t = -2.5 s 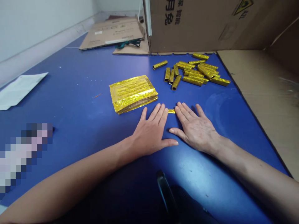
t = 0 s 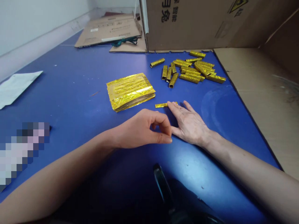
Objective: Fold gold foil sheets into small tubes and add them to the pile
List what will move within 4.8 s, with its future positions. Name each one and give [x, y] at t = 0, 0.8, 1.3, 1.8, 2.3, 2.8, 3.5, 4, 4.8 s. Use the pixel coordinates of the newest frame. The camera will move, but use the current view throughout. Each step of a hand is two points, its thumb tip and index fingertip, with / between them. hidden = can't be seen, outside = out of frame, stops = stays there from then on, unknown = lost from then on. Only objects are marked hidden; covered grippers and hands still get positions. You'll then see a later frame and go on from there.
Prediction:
folded gold foil sheet: [166, 105] [166, 105] [168, 106] [169, 108] [170, 112] [167, 114] [168, 116] [167, 114] [165, 112]
left hand: [173, 142]/[169, 139] [169, 147]/[168, 130] unknown
right hand: [162, 128]/[168, 104] [163, 124]/[167, 104] [162, 129]/[165, 106] [171, 119]/[172, 107] [174, 113]/[174, 114] [170, 119]/[169, 114] [169, 120]/[174, 125] [172, 115]/[178, 123] [173, 112]/[179, 122]

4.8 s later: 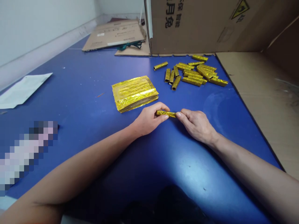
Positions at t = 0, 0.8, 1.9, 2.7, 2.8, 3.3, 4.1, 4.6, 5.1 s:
folded gold foil sheet: [169, 114] [171, 114] [172, 115] [171, 111] [170, 109] [169, 109] [171, 109] [173, 118] [176, 116]
left hand: [167, 116]/[168, 113] [166, 112]/[168, 113] [166, 111]/[167, 109] [166, 109]/[166, 107] [164, 106]/[165, 105] [163, 106]/[165, 106] [164, 109]/[168, 105] [169, 115]/[171, 114] [167, 114]/[165, 110]
right hand: [176, 114]/[181, 123] [176, 114]/[184, 123] [178, 110]/[180, 117] [181, 110]/[182, 107] [182, 109]/[185, 105] [180, 112]/[179, 112] [181, 107]/[183, 111] [180, 108]/[181, 111] [180, 109]/[182, 105]

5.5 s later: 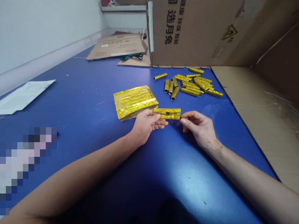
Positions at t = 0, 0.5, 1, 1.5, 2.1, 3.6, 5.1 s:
folded gold foil sheet: [167, 114] [172, 116] [172, 123] [171, 128] [174, 126] stops
left hand: [161, 115]/[158, 116] [161, 113]/[160, 116] [169, 125]/[171, 120] [168, 125]/[173, 122] [167, 132]/[178, 120] [168, 135]/[180, 123] [170, 138]/[180, 122]
right hand: [180, 120]/[182, 117] [181, 119]/[182, 121] [181, 118]/[180, 121] [178, 119]/[180, 126] [179, 118]/[182, 123] [181, 117]/[183, 120] [181, 117]/[182, 120]

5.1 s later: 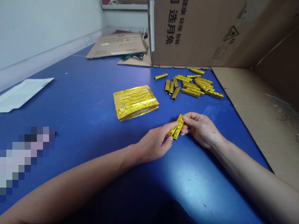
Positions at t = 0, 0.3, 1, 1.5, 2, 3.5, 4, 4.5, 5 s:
left hand: [171, 139]/[181, 123] [173, 138]/[179, 125] [168, 131]/[175, 129] [170, 132]/[174, 131] [166, 132]/[173, 125] [167, 128]/[173, 122] [166, 122]/[170, 121] [170, 125]/[169, 123] [165, 120]/[162, 116]
right hand: [182, 117]/[183, 121] [182, 116]/[183, 121] [181, 120]/[182, 122] [184, 121]/[185, 123] [182, 119]/[184, 121] [181, 119]/[182, 113] [181, 120]/[181, 120] [179, 122]/[179, 119] [178, 124]/[177, 119]

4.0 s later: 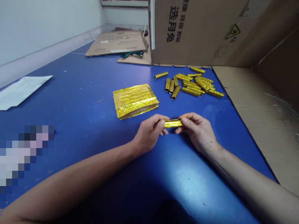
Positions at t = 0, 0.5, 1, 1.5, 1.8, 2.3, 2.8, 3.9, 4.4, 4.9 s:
folded gold foil sheet: [172, 123] [172, 125] [173, 122] [173, 123] [171, 128] [170, 131] [170, 133] [169, 126] [171, 126] [174, 128]
left hand: [166, 121]/[169, 120] [170, 124]/[169, 122] [165, 119]/[162, 115] [165, 121]/[164, 125] [168, 127]/[166, 132] [165, 129]/[165, 129] [167, 130]/[166, 127] [160, 122]/[164, 122] [166, 126]/[169, 123] [167, 130]/[174, 128]
right hand: [181, 120]/[181, 119] [179, 121]/[179, 118] [178, 123]/[176, 119] [175, 128]/[173, 119] [174, 130]/[167, 123] [174, 132]/[167, 124] [173, 133]/[167, 129] [178, 123]/[177, 127] [178, 121]/[178, 126] [178, 122]/[181, 125]

